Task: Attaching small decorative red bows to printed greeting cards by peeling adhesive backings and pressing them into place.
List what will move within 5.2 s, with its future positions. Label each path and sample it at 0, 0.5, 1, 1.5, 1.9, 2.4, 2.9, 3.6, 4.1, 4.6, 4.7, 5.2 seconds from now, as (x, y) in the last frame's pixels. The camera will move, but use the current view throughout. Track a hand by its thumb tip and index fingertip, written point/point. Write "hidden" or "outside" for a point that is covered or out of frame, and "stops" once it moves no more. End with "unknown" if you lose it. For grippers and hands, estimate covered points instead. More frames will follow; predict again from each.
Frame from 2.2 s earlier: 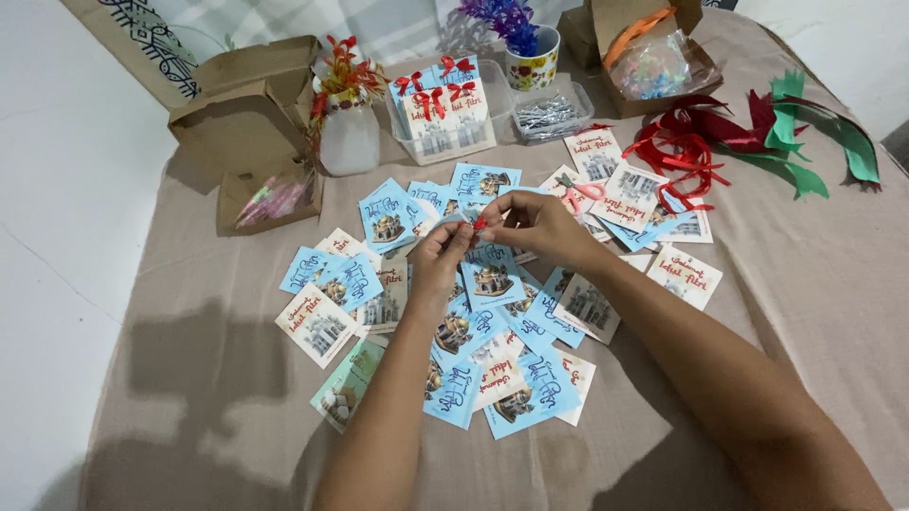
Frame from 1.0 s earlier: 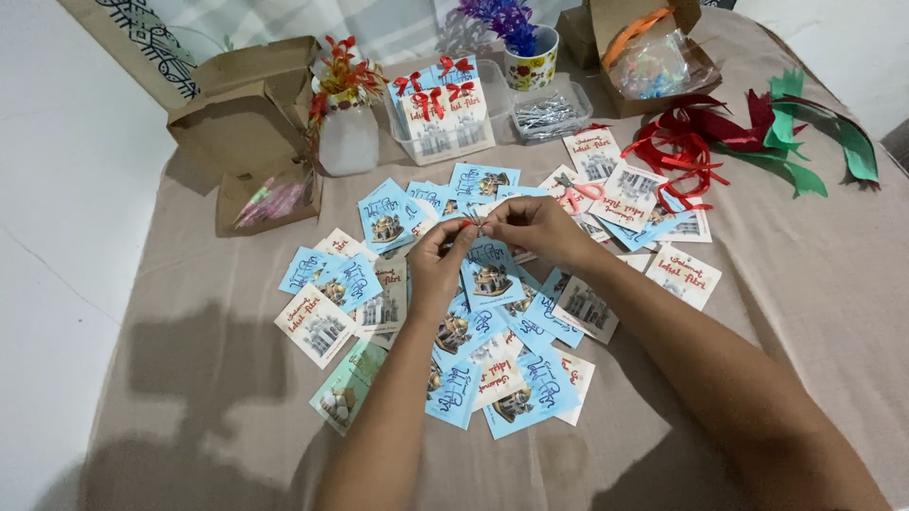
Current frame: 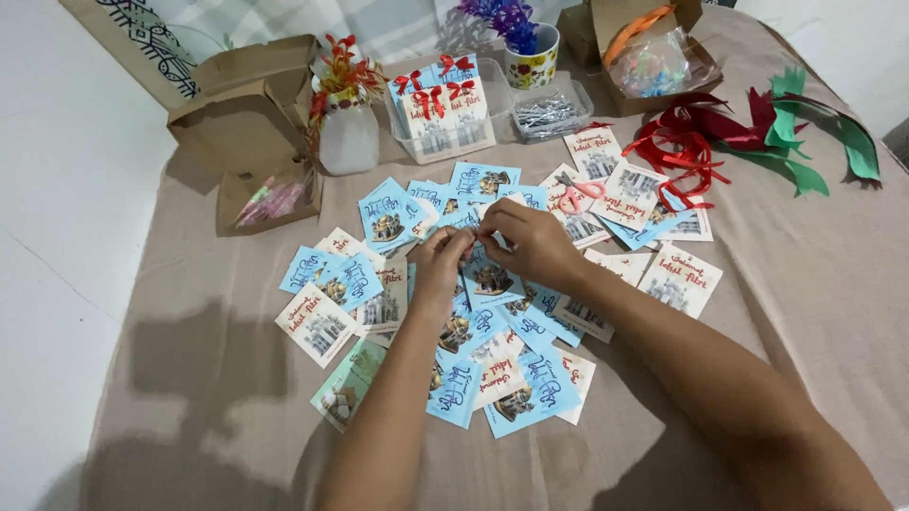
small red ribbon bow: (472, 237) (479, 231) (495, 235) (495, 237) (496, 233) (492, 229) (488, 227) (475, 226) (470, 245) stops
left hand: (469, 231)/(468, 248) (473, 229)/(477, 243) (488, 237)/(489, 238) (488, 242)/(486, 236) (487, 239)/(487, 234) (482, 235)/(484, 230) (480, 232)/(482, 226) (459, 220)/(475, 229) (464, 228)/(471, 234) stops
right hand: (485, 237)/(481, 231) (490, 231)/(487, 210) (494, 221)/(492, 228) (495, 220)/(494, 231) (507, 209)/(497, 220) (497, 221)/(487, 209) (497, 228)/(484, 210) (492, 225)/(484, 214) (488, 238)/(479, 229) stops

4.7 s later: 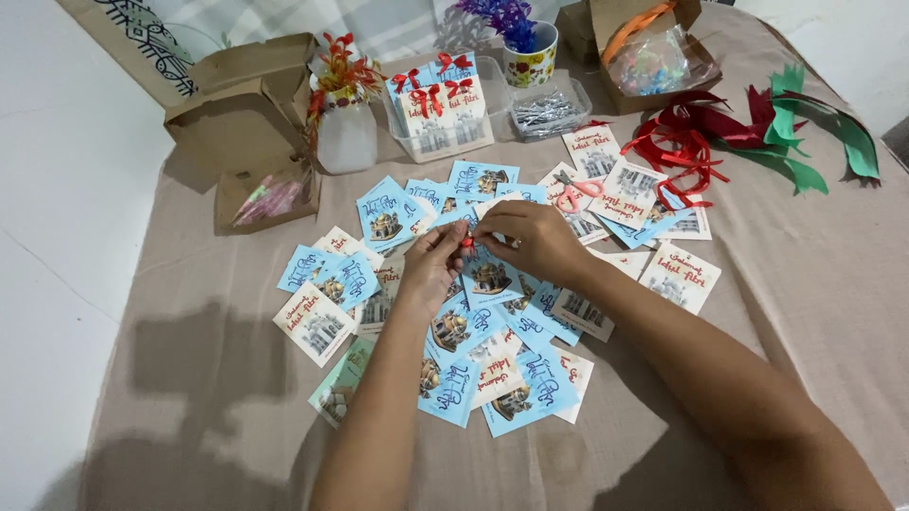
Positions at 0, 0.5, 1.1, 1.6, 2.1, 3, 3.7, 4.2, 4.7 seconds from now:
small red ribbon bow: (467, 241) (468, 243) (464, 241) (476, 224) stops
left hand: (463, 225)/(466, 228) (467, 227)/(467, 230) (453, 223)/(464, 221) (463, 223)/(467, 226) (469, 224)/(464, 215) (488, 237)/(479, 215) (487, 237)/(470, 213) (477, 230)/(474, 226) (473, 230)/(475, 228)
right hand: (484, 236)/(478, 228) (485, 235)/(479, 228) (478, 240)/(474, 232) (501, 213)/(492, 202) (493, 227)/(487, 219) (493, 223)/(487, 229) (494, 219)/(485, 222) (492, 224)/(489, 227) (489, 227)/(483, 229)

